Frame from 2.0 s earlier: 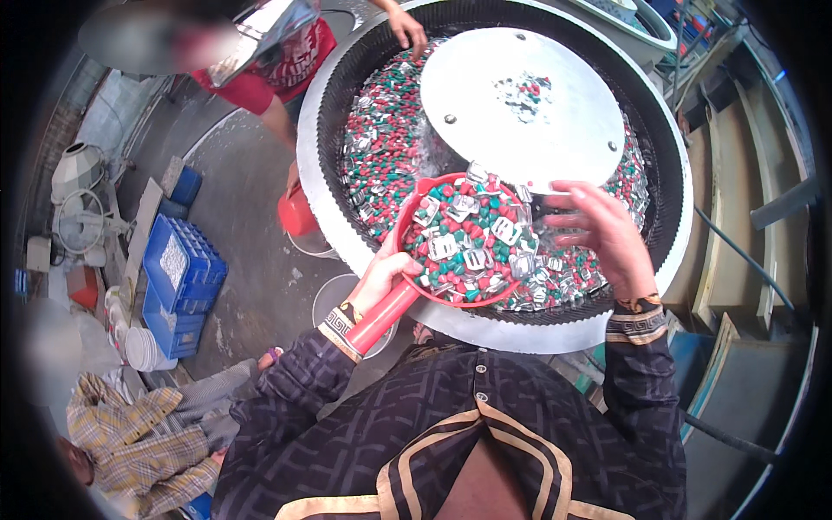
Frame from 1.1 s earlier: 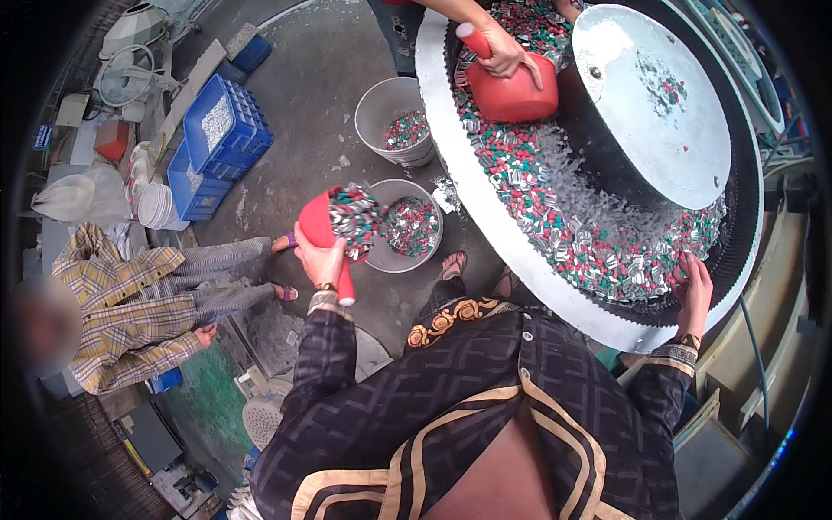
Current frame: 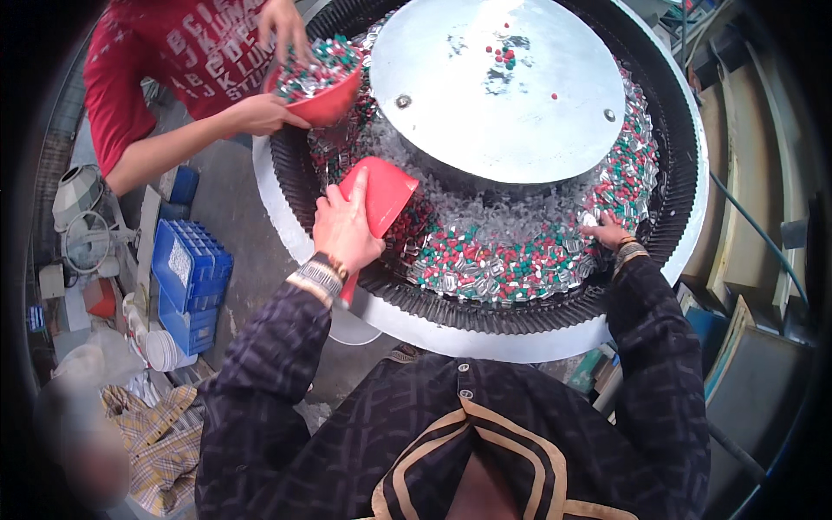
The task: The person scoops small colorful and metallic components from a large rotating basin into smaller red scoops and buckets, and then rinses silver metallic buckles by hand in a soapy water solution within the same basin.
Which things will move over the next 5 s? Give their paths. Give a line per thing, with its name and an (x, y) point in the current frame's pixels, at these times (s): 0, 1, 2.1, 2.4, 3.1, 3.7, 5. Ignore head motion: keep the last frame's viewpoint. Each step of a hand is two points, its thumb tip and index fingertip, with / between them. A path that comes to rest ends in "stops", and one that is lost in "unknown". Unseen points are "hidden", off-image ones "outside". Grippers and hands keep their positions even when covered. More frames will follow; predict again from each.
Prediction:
red plastic scoop with handle: (377, 201) (419, 238) (273, 314) (267, 335) (245, 319) (414, 231) (439, 258)
left hand: (371, 244)/(364, 171) (409, 235)/(396, 201) (256, 368)/(261, 340) (263, 363)/(242, 346) (267, 345)/(224, 322) (398, 275)/(395, 195) (402, 271)/(407, 225)
right hand: (580, 230)/(603, 213) (438, 203)/(449, 199) (540, 170)/(553, 145) (536, 111)/(560, 88) (619, 205)/(641, 187) (578, 235)/(603, 211) (448, 234)/(455, 200)

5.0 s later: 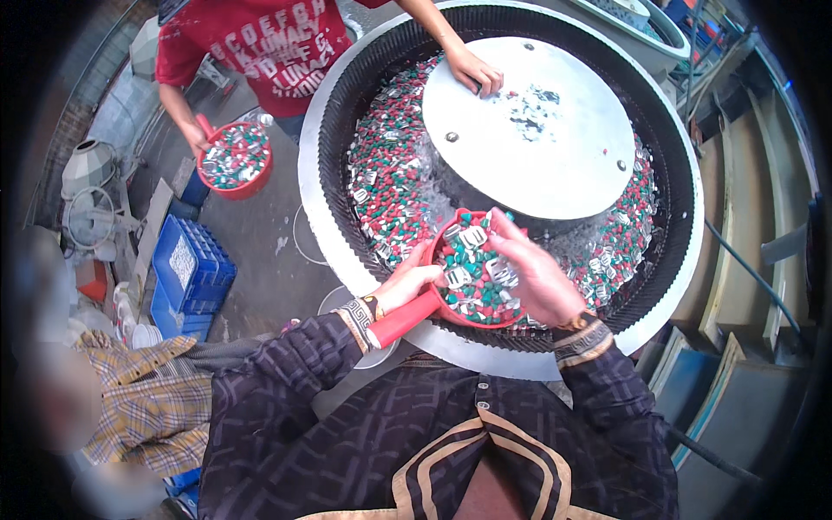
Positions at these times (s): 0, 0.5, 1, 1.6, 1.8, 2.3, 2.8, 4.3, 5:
red plastic scoop with handle: (473, 270) (386, 299) (289, 356) (282, 329) (268, 301) (448, 240) (464, 256) (419, 245) (302, 247)
left hand: (442, 277)/(444, 241) (344, 341)/(354, 304) (293, 373)/(257, 353) (301, 355)/(263, 324) (271, 345)/(219, 312) (435, 275)/(441, 214) (465, 283)/(463, 227) (384, 278)/(378, 230) (284, 299)/(289, 292)
right hand: (497, 239)/(495, 218) (636, 236)/(623, 214) (621, 256)/(618, 241) (626, 275)/(635, 264) (630, 270)/(638, 261) (589, 264)/(611, 249) (526, 269)/(544, 259) (551, 215)/(586, 157) (639, 249)/(664, 235)

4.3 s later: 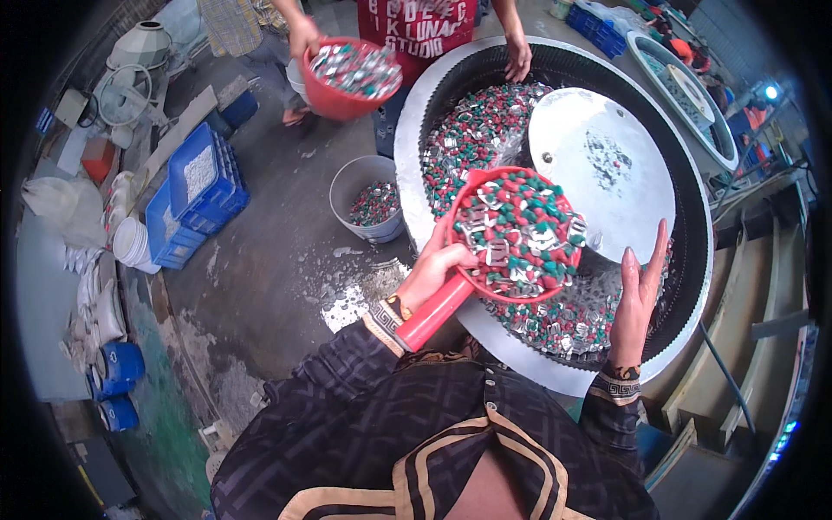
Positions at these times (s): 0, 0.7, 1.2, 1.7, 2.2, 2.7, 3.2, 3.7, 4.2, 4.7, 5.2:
red plastic scoop with handle: (510, 239) (383, 196) (279, 197) (294, 196) (324, 167) (314, 154) (575, 193) (656, 234) (655, 211) (655, 211) (564, 184)
left hand: (469, 256)/(469, 211) (342, 239)/(350, 235) (262, 231)/(268, 229) (281, 213)/(277, 206) (340, 185)/(309, 162) (320, 163)/(289, 151) (520, 191)/(524, 175) (643, 252)/(652, 196) (637, 409)/(640, 405) (632, 355)/(637, 338) (512, 203)/(514, 176)
right hand: (632, 255)/(664, 224) (657, 313)/(677, 309) (667, 341)/(686, 349) (672, 374)/(691, 385) (664, 410)/(684, 418) (647, 368)/(671, 369) (620, 266)/(612, 256) (695, 276)/(703, 282) (681, 298)/(676, 295) (689, 244)/(688, 244) (604, 275)/(595, 292)

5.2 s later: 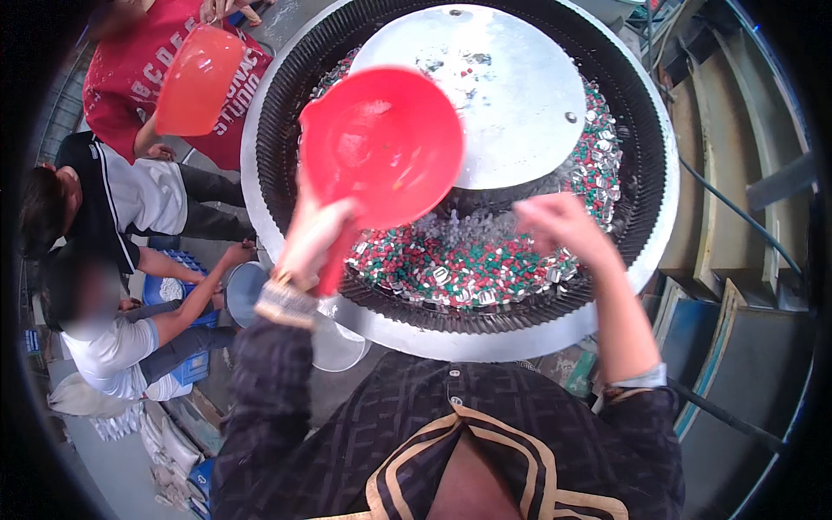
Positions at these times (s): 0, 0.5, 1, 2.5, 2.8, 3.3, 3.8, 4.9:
red plastic scoop with handle: (381, 151) (373, 190) (408, 217) (298, 290) (246, 357) (266, 358) (223, 349) (379, 211)
left hand: (355, 198)/(349, 167) (351, 235)/(352, 176) (398, 256)/(383, 199) (308, 332)/(315, 290) (265, 391)/(251, 363) (300, 364)/(261, 360) (229, 379)/(210, 368) (376, 242)/(358, 191)
right hand: (514, 207)/(522, 225) (558, 224)/(581, 209) (497, 239)/(522, 246) (545, 203)/(543, 183) (561, 195)/(564, 178) (570, 194)/(578, 179) (606, 214)/(616, 208) (538, 222)/(549, 225)

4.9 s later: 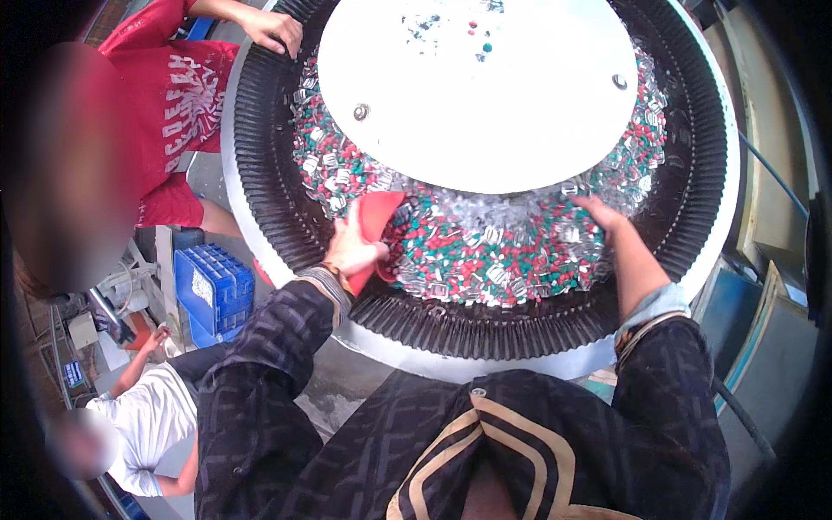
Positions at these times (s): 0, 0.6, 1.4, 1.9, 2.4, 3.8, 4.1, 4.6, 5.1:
red plastic scoop with handle: (376, 224) (429, 258) (398, 308) (276, 376) (302, 373) (317, 174) (339, 178) (421, 242) (426, 266)
left hand: (382, 250)/(354, 194) (414, 270)/(405, 230) (352, 355)/(357, 293) (280, 423)/(269, 387) (315, 375)/(284, 382) (327, 211)/(311, 151) (335, 216)/(322, 158) (422, 263)/(400, 209) (404, 278)/(410, 223)
right hand: (568, 198)/(582, 196) (430, 234)/(464, 213) (569, 249)/(569, 198) (511, 184)/(529, 145) (535, 111)/(524, 98) (621, 186)/(640, 167) (606, 184)/(632, 167) (501, 227)/(518, 227) (420, 248)/(465, 218)

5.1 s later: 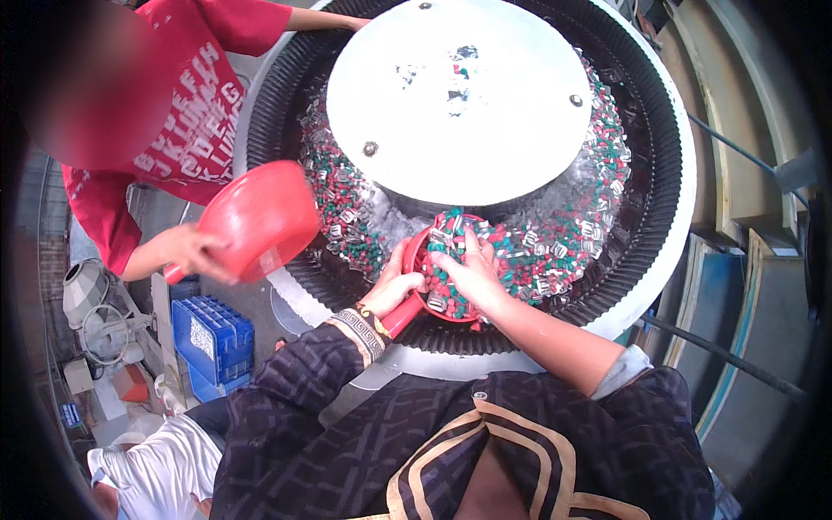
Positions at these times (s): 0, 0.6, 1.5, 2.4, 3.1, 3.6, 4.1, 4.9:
red plastic scoop with handle: (439, 273) (418, 295) (318, 397) (241, 367) (390, 241) (462, 265) (464, 276) (348, 354)
left hand: (422, 283)/(420, 237) (378, 341)/(379, 287) (334, 402)/(299, 409) (269, 411)/(204, 395) (392, 262)/(372, 212) (468, 277)/(439, 235) (442, 290)/(436, 245) (333, 415)/(322, 378)
right hand: (434, 255)/(469, 229) (522, 225)/(524, 186) (442, 160)/(436, 149) (498, 286)/(509, 278) (579, 195)/(596, 175) (502, 238)/(528, 240) (460, 246)/(482, 221) (632, 169)/(623, 156)

